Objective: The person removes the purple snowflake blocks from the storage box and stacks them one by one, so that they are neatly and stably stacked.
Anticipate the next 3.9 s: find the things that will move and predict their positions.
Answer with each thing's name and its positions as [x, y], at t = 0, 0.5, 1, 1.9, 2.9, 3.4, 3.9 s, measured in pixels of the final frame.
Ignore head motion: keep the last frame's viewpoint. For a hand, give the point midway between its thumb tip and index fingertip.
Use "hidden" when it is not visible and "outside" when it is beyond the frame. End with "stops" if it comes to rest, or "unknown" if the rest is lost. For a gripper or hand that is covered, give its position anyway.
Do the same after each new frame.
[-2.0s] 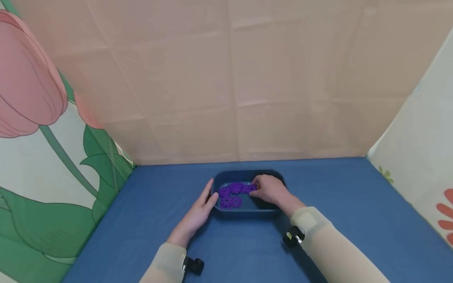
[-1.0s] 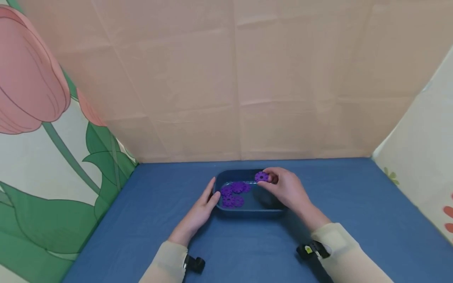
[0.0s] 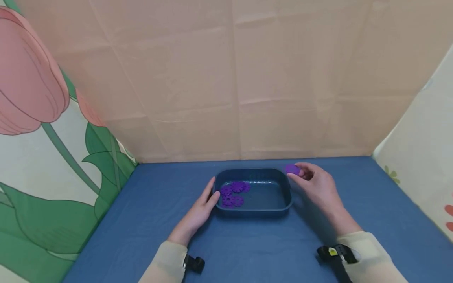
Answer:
purple snowflake block: [292, 169] [304, 171] [311, 178] [308, 185] [307, 186] [306, 187] hidden
right hand: [300, 170] [313, 172] [319, 179] [316, 186] [316, 186] [316, 177] [291, 166]

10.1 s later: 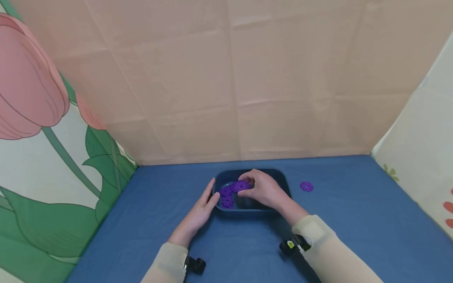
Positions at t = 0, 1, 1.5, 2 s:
purple snowflake block: [243, 186] [267, 173] [282, 166] [297, 164]
right hand: [247, 188] [272, 174] [288, 166] [302, 164]

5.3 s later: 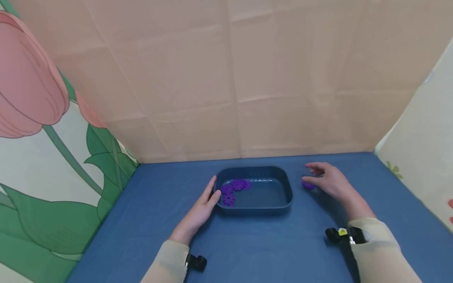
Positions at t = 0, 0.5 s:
right hand: [311, 172] [272, 172]

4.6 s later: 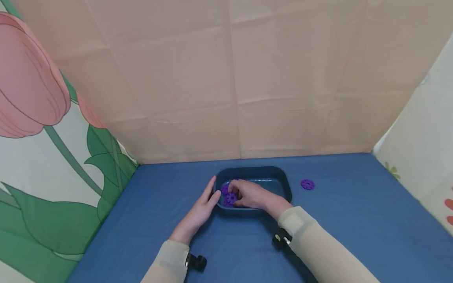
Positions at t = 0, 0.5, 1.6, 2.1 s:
purple snowflake block: [231, 198] [232, 197] [251, 179] [272, 172]
right hand: [239, 199] [239, 198] [258, 180] [278, 175]

